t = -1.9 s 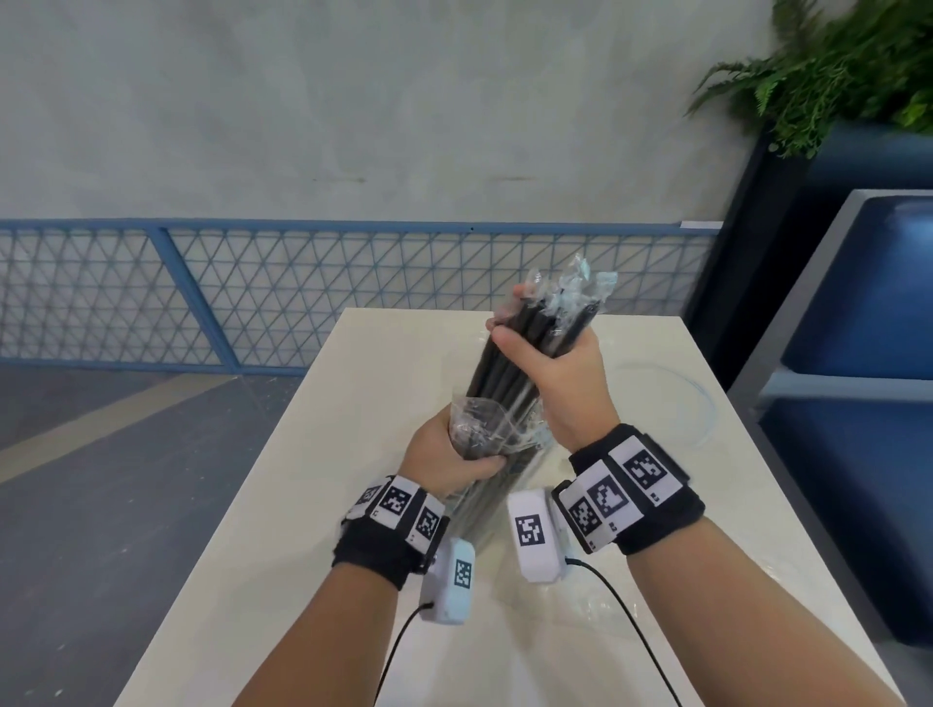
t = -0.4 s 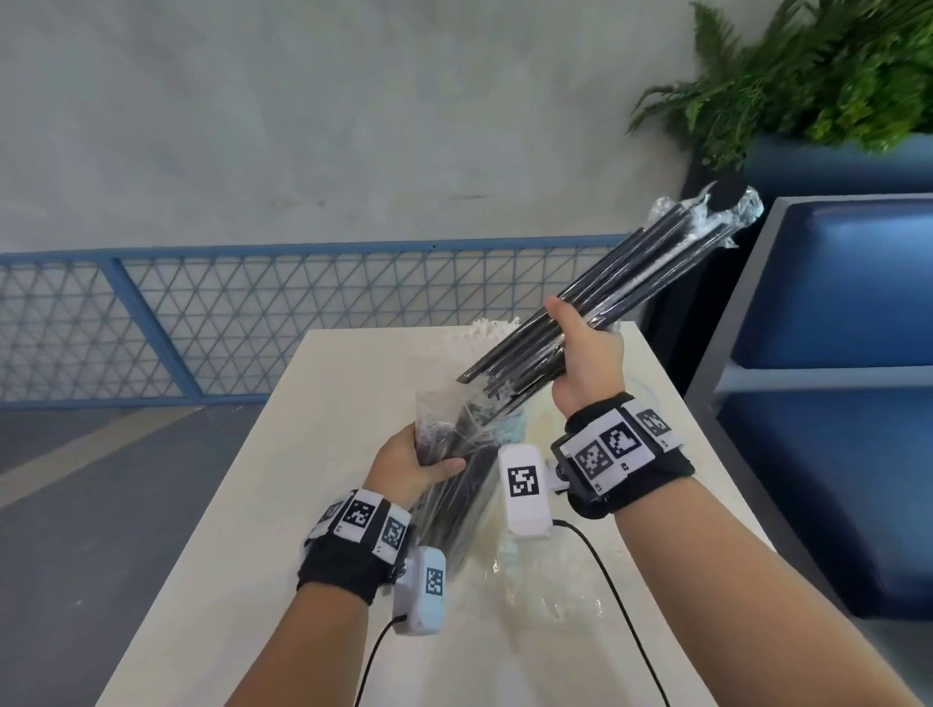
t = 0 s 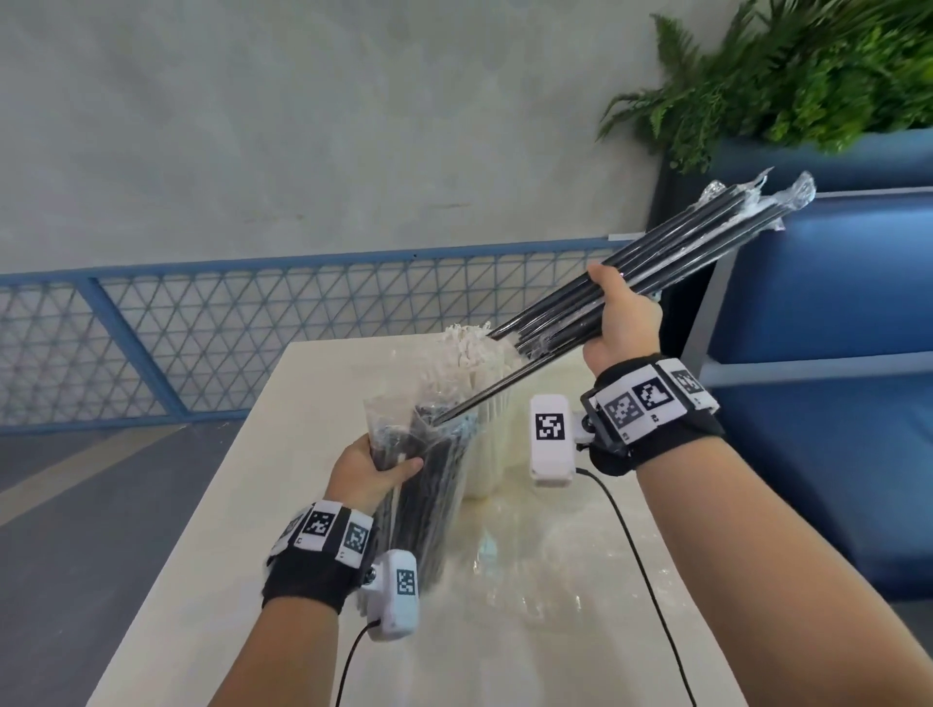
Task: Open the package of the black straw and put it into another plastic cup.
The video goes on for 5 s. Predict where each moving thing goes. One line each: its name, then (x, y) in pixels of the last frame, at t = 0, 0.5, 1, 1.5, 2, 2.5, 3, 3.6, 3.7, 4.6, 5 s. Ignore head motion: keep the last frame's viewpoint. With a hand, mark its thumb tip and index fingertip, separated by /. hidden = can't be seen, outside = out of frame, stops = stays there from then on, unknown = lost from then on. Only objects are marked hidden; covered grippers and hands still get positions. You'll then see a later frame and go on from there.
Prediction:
clear plastic straw bag: (445, 488) (458, 477) (456, 473) (454, 476) (416, 483) (388, 483) (396, 480) (398, 485) (402, 486) (403, 495) (395, 497)
bunch of wrapped black straws: (634, 277) (684, 215) (644, 235) (560, 403) (527, 395) stops
left hand: (421, 458)/(404, 440) (434, 451)/(418, 435) (441, 447)/(423, 429) (432, 452)/(416, 435) (422, 469)/(396, 445) (401, 473)/(365, 435) (398, 470)/(369, 438) (412, 473)/(375, 432) (416, 473)/(375, 432) (405, 491)/(387, 452) (400, 483)/(388, 435)
right hand: (584, 267)/(587, 279) (616, 242)/(638, 238) (589, 267)/(619, 248) (552, 350)/(580, 336) (430, 410)/(448, 394) (416, 402)/(411, 378) (427, 445)/(428, 429) (400, 393)/(396, 395) (422, 399)/(405, 388) (404, 467)/(403, 397) (399, 472)/(394, 418)

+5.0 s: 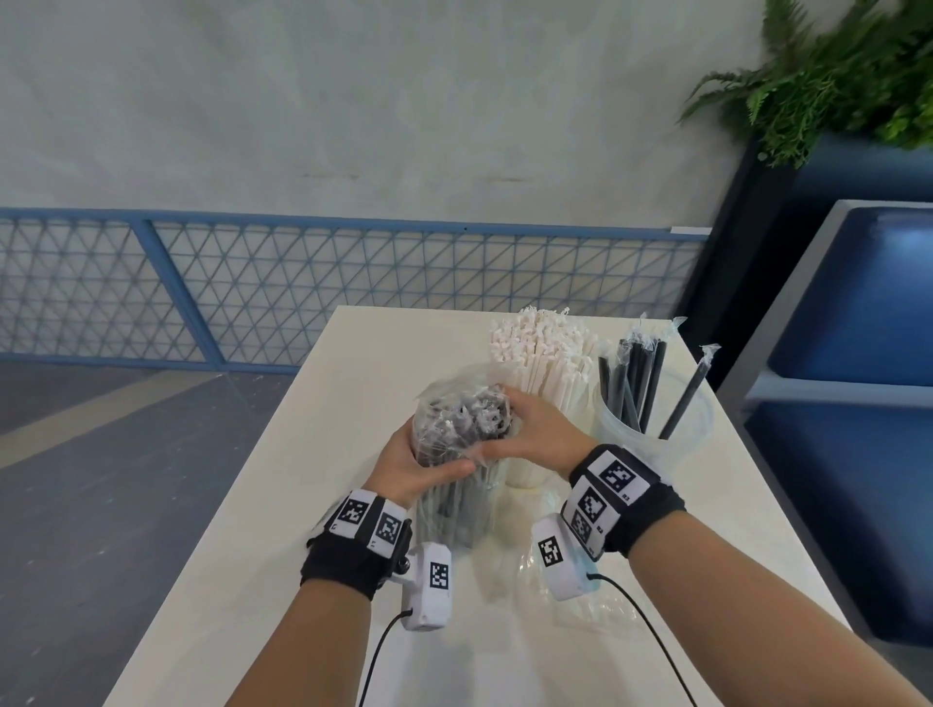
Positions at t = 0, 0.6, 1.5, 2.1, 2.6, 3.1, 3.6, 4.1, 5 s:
clear plastic straw bag: (464, 481) (474, 480) (482, 474) (490, 468) (491, 472) (489, 470) (491, 474) (499, 472) (519, 464)
bunch of wrapped black straws: hidden (497, 465) (513, 424) (544, 367) (524, 396) (535, 384) (560, 345) (634, 331) (688, 358)
left hand: (477, 469)/(457, 416) (478, 448)/(463, 415) (491, 451)/(466, 404) (489, 448)/(471, 418) (487, 447)/(476, 418) (492, 452)/(476, 426) (487, 451)/(472, 420) (485, 436)/(470, 418) (499, 430)/(478, 410)
right hand: (469, 456)/(465, 399) (469, 399)/(476, 379) (494, 394)/(510, 372) (524, 312)/(543, 295) (491, 402)/(492, 356) (508, 354)/(516, 335) (533, 291)/(551, 281) (650, 276)/(667, 278) (673, 314)/(720, 297)

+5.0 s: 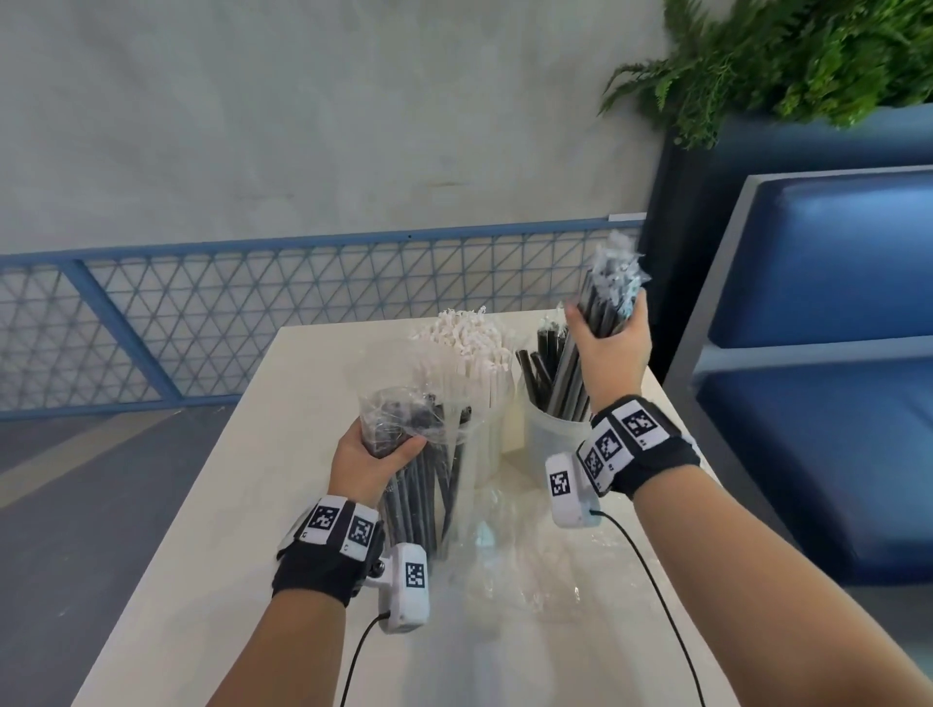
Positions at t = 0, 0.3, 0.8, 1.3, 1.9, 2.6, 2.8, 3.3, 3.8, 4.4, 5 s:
clear plastic straw bag: (445, 466) (447, 466) (446, 471) (424, 479) (407, 488) (398, 491) (409, 490) (412, 479) (423, 457) stops
bunch of wrapped black straws: (590, 343) (568, 383) (556, 383) (554, 395) (554, 395) (554, 395) (554, 395) (554, 395) hidden hidden hidden
bunch of wrapped black straws: hidden hidden hidden hidden hidden (408, 498) (417, 501) (421, 489) (458, 390) (520, 349) (634, 299)
left hand: (421, 435)/(400, 417) (425, 437)/(405, 416) (424, 442)/(405, 421) (410, 451)/(392, 426) (399, 461)/(391, 434) (384, 443)/(397, 412) (379, 433)/(400, 405) (391, 420)/(405, 410) (399, 426)/(401, 432) (419, 417)/(413, 417) (394, 410)/(391, 428)
right hand: (571, 303)/(615, 281) (545, 366)/(572, 341) (545, 357)/(555, 328) (449, 419)/(446, 401) (400, 457)/(412, 401) (367, 449)/(372, 418) (374, 442)/(378, 417) (381, 426)/(387, 410) (447, 323)/(458, 316) (478, 338)/(488, 327) (598, 276)/(621, 268)

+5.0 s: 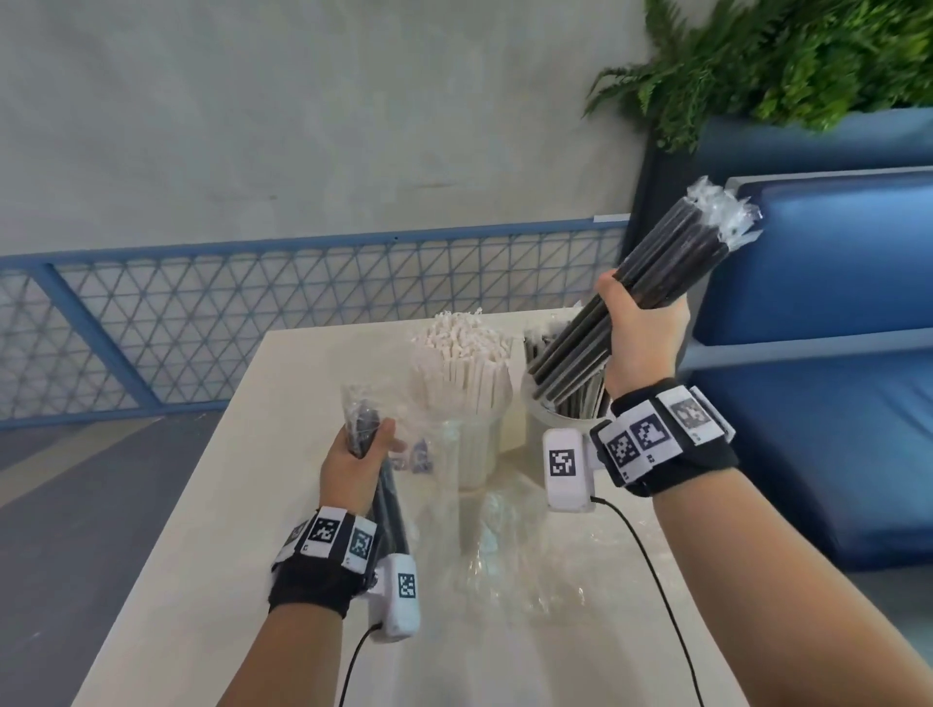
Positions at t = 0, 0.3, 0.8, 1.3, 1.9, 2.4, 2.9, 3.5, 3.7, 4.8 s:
clear plastic straw bag: (430, 459) (436, 437) (432, 430) (420, 438) (420, 461) (438, 459) (446, 446) (431, 434) (442, 430) (467, 459)
bunch of wrapped black straws: (634, 299) (581, 348) (556, 372) (548, 373) (548, 373) (548, 373) hidden hidden hidden hidden
bunch of wrapped black straws: (382, 488) (400, 481) (392, 474) (394, 476) (394, 482) (423, 475) (483, 390) (634, 303) (587, 351) (555, 395)
left hand: (395, 414)/(391, 432) (405, 404)/(403, 418) (401, 396)/(397, 410) (395, 404)/(399, 414) (407, 393)/(426, 395) (389, 402)/(414, 403) (393, 406)/(417, 419) (347, 398)/(375, 411) (355, 385)/(378, 416) (386, 422)/(404, 422)
right hand: (598, 277)/(619, 268) (554, 325)/(575, 315) (527, 363)/(578, 332) (435, 396)/(420, 395) (378, 447)/(378, 413) (405, 426)/(403, 417) (496, 317)/(494, 319) (674, 221)/(677, 218) (587, 277)/(596, 267) (568, 456)/(565, 445)

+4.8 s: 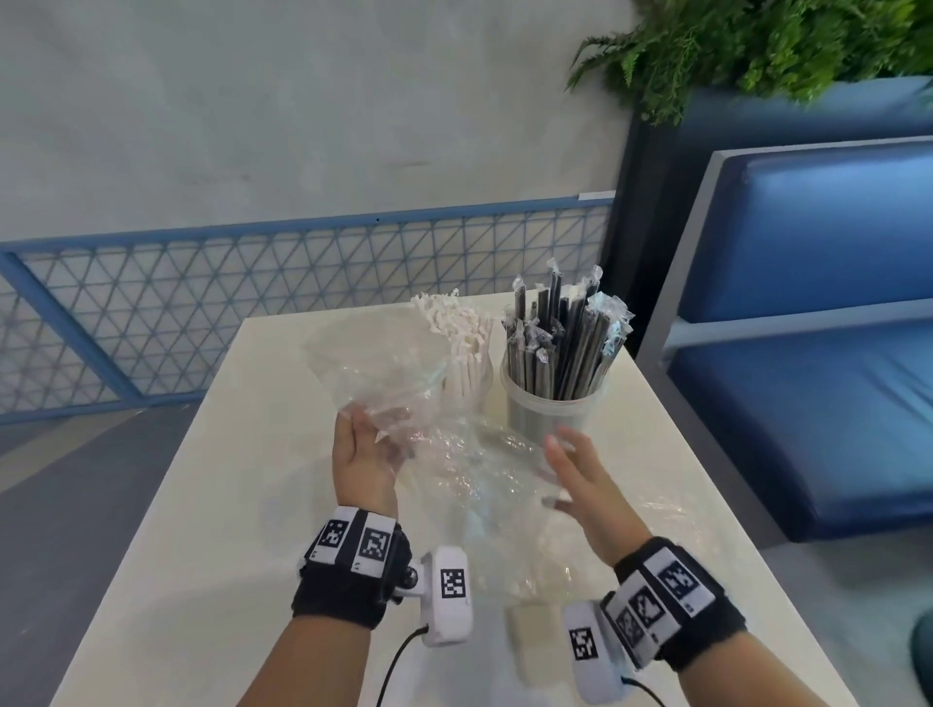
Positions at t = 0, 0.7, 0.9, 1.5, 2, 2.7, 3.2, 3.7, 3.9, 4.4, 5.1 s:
clear plastic straw bag: (445, 445) (561, 517) (615, 503) (624, 544) (613, 532) (595, 529) stops
left hand: (362, 409)/(380, 409) (444, 418)/(435, 434) (472, 434)/(472, 439) (515, 505)/(497, 468) (609, 626)/(574, 514) (568, 422)/(500, 348) (585, 395)/(533, 326) (581, 377)/(523, 272) (590, 405)/(557, 312) (569, 368)/(532, 311) (582, 489)/(559, 452)
right hand: (547, 439)/(547, 427) (638, 466)/(631, 475) (702, 445)/(707, 428) (630, 583)/(638, 519) (616, 591)/(638, 507) (593, 409)/(647, 323) (541, 370)/(574, 282) (559, 313)/(574, 249) (542, 338)/(532, 308) (549, 359)/(567, 296) (592, 445)/(592, 423)

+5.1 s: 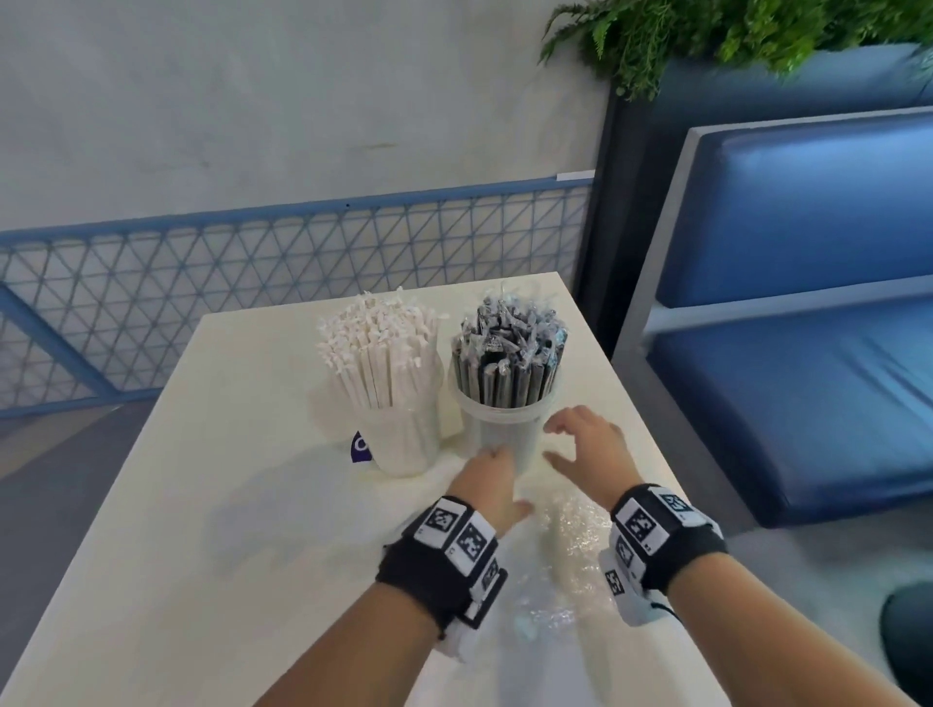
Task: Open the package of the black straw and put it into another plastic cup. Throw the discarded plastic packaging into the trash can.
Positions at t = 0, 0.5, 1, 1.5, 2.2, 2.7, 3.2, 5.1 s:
clear plastic straw bag: (554, 561) (541, 593) (471, 542) (430, 455) (482, 605) (588, 628) hidden outside
left hand: (532, 495)/(511, 456) (478, 536)/(483, 530) (327, 469)/(296, 455) (456, 549)/(442, 520) (467, 470)/(473, 476) (558, 538)/(555, 503) unknown
right hand: (546, 447)/(547, 423) (545, 581)/(531, 517) (527, 522)/(529, 531) (474, 514)/(474, 503) (567, 563)/(569, 539) (703, 574)/(662, 552) unknown

